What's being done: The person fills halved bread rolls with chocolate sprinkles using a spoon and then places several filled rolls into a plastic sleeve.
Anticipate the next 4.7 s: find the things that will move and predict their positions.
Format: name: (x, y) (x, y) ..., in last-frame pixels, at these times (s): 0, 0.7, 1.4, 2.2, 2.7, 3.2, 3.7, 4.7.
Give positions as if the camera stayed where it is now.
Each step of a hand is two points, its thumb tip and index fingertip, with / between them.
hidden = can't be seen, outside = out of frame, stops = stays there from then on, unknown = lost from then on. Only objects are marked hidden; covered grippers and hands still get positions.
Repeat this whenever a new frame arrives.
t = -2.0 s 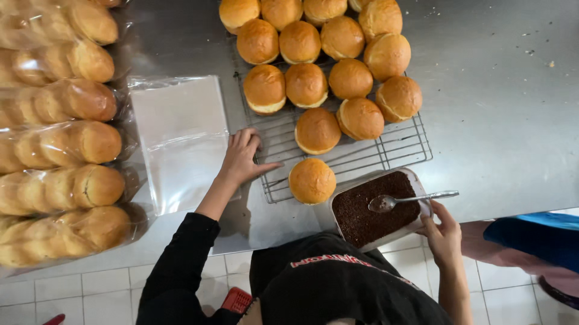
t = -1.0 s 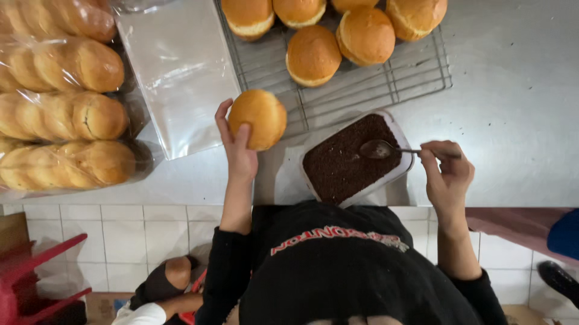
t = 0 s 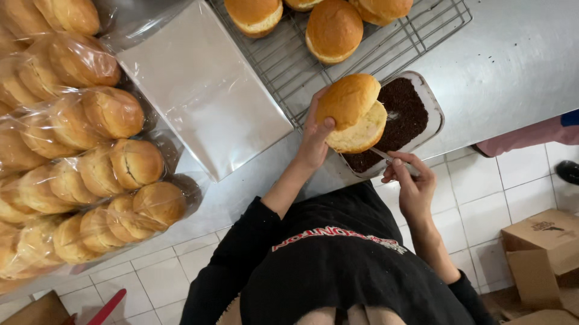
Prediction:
metal spoon: (380, 153) (434, 114) (439, 125) (428, 118) (428, 118) (438, 125) (402, 142) (435, 130)
golden halved bread roll: (353, 113) (373, 86) (411, 110) (323, 103) (296, 75) (289, 75) stops
golden halved bread roll: (334, 31) (334, 31) (334, 31) (334, 31) (334, 31) (348, 37) (329, 90) (385, 101)
left hand: (332, 122)/(333, 90) (346, 90)/(355, 59) (420, 129)/(400, 88) (269, 82)/(307, 70) (328, 25)/(306, 21) (351, 35)/(322, 9) (313, 109)/(309, 71) (360, 111)/(368, 70)
right hand: (397, 166)/(391, 160) (480, 122)/(466, 122) (474, 135)/(465, 131) (332, 140)/(316, 109) (389, 105)/(394, 62) (461, 132)/(449, 133) (421, 143)/(412, 142) (472, 137)/(457, 135)

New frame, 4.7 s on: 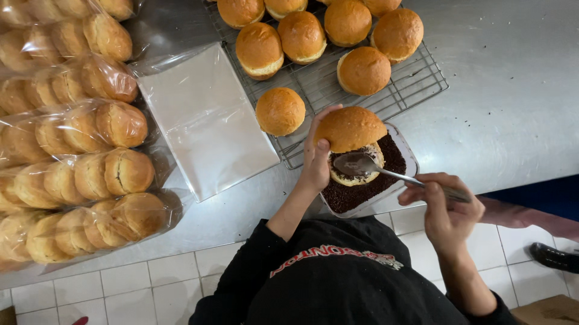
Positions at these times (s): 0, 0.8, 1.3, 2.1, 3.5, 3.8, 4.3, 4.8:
metal spoon: (398, 176) (400, 151) (400, 151) (400, 151) (366, 180) (403, 172) (421, 181) (422, 184)
golden halved bread roll: (351, 143) (360, 159) (319, 83) stops
golden halved bread roll: (364, 70) (364, 70) (364, 70) (342, 99) (339, 134) (325, 125) (347, 135) (367, 155)
left hand: (324, 146)/(340, 115) (360, 158)/(357, 122) (273, 118)/(269, 96) (357, 134)/(313, 72) (317, 145)/(323, 116) (299, 136)/(307, 115) (319, 147)/(329, 118) (349, 157)/(359, 131)
right hand: (431, 186)/(418, 183) (373, 183)/(365, 155) (328, 110)/(310, 82) (400, 92)/(383, 70) (379, 185)/(369, 182) (423, 178)/(411, 173) (431, 188)/(420, 182) (436, 194)/(426, 189)

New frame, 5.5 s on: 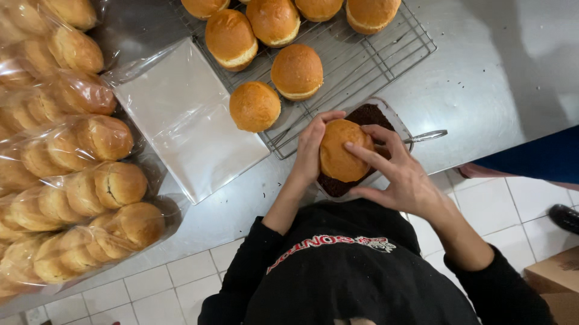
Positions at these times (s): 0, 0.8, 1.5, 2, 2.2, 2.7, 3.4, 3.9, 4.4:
metal spoon: (409, 140) (409, 140) (393, 158) (376, 163) (374, 183) (407, 155) (386, 148) (399, 147) (399, 147)
golden halved bread roll: (346, 150) (339, 48) stops
golden halved bread roll: (373, 9) (367, 0) (309, 102) (293, 119) (289, 130) (299, 133) (329, 138) (357, 147) (351, 145)
left hand: (320, 123)/(344, 116) (351, 148)/(357, 125) (294, 125)/(293, 97) (271, 141)/(272, 108) (260, 144)/(270, 110) (270, 137)/(286, 116) (297, 138)/(318, 121) (369, 165)/(349, 128) (310, 121)/(345, 120)
right hand: (351, 199)/(348, 150) outside/(391, 3) (413, 156)/(410, 142) (398, 177)/(390, 170) (395, 190)/(384, 190) (432, 155)/(416, 163) (413, 157)/(398, 157) (418, 160)/(468, 119) (347, 176)/(344, 134)

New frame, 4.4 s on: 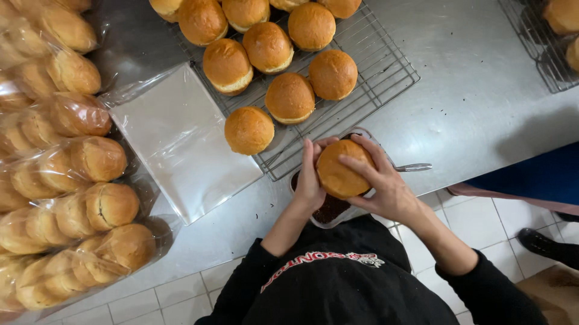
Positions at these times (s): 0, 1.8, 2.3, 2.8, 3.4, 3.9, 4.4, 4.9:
metal spoon: (398, 169) (398, 169) (398, 169) (398, 169) (398, 169) (378, 172) (361, 201) (387, 175)
golden halved bread roll: (345, 169) (363, 45) stops
golden halved bread roll: (227, 66) (178, 197) (169, 212) (157, 231) (209, 188) (287, 190) (301, 180) (307, 157)
long knife with black handle: hidden hidden hidden hidden (442, 80) (443, 61) hidden hidden
left hand: (306, 146)/(339, 144) (150, 217)/(174, 186) unknown
right hand: (341, 200)/(338, 160) (348, 118)/(344, 90) unknown

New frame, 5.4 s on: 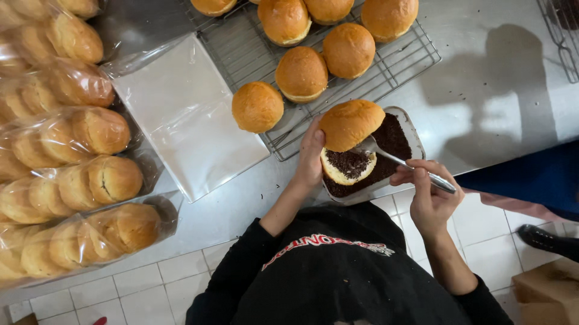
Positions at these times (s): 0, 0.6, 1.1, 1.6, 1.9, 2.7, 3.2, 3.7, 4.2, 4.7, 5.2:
metal spoon: (403, 162) (404, 157) (404, 157) (404, 157) (404, 157) (408, 164) (371, 171) (414, 175) (424, 153) (411, 153) (392, 161)
golden halved bread roll: (350, 138) (368, 143) (290, 82) (228, 55) stops
golden halved bread roll: (284, 18) (284, 18) (284, 18) (278, 13) (256, 17) (329, 125) (345, 128) (344, 131) (356, 128) (360, 138) (377, 142)
left hand: (323, 135)/(337, 117) (363, 146)/(361, 120) (254, 126)/(282, 110) (226, 148)/(246, 133) (244, 123)/(229, 98) (314, 142)/(312, 105) (338, 150)/(324, 107) (325, 142)/(325, 109) (328, 131)/(337, 105) (336, 132)/(351, 115) (380, 157)/(368, 121)
right hand: (421, 172)/(409, 168) (378, 164)/(383, 137) (296, 119)/(280, 75) outside (260, 30)/outside (448, 164)/(441, 162) (402, 181)/(394, 177) (452, 176)/(444, 175) (473, 162)/(462, 159) (454, 167)/(443, 164) (400, 172)/(436, 129)

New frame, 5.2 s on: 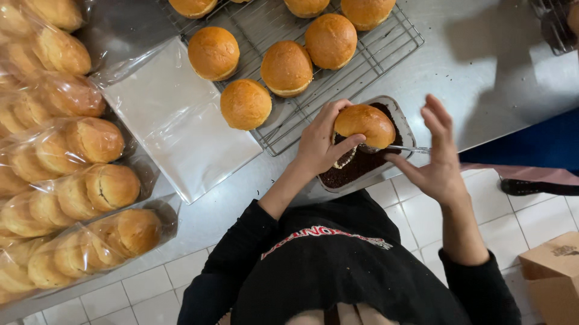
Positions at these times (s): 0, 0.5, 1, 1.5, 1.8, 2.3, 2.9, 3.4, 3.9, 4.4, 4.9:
metal spoon: (398, 148) (398, 148) (398, 148) (398, 148) (398, 148) (398, 148) (398, 148) (398, 148) (393, 140) (402, 157) (377, 162)
golden halved bread roll: (364, 129) (337, 104) (254, 27) (254, 27) (254, 27) (254, 27) (254, 27) hidden hidden hidden hidden
golden halved bread roll: (307, 5) (307, 5) (295, 0) outside (267, 174) (244, 285) (241, 292) (238, 249) (298, 170) (323, 142) (306, 150)
left hand: (365, 143)/(352, 110) (297, 111)/(328, 103) (286, 173)/(290, 162) (268, 219)/(260, 208) (243, 218)/(211, 183) outside/(213, 293) outside/(210, 302) (240, 294)/(210, 247) (282, 198)/(277, 162) (307, 163)/(290, 137) (277, 175)/(277, 146)
right hand: (386, 157)/(417, 111) (334, 143)/(322, 83) outside (280, 6)/outside (254, 156)/(232, 127) (274, 180)/(270, 178) (262, 186)/(260, 184) (340, 158)/(332, 159) (419, 140)/(413, 141) (420, 170)/(411, 166) (393, 160)/(387, 160)

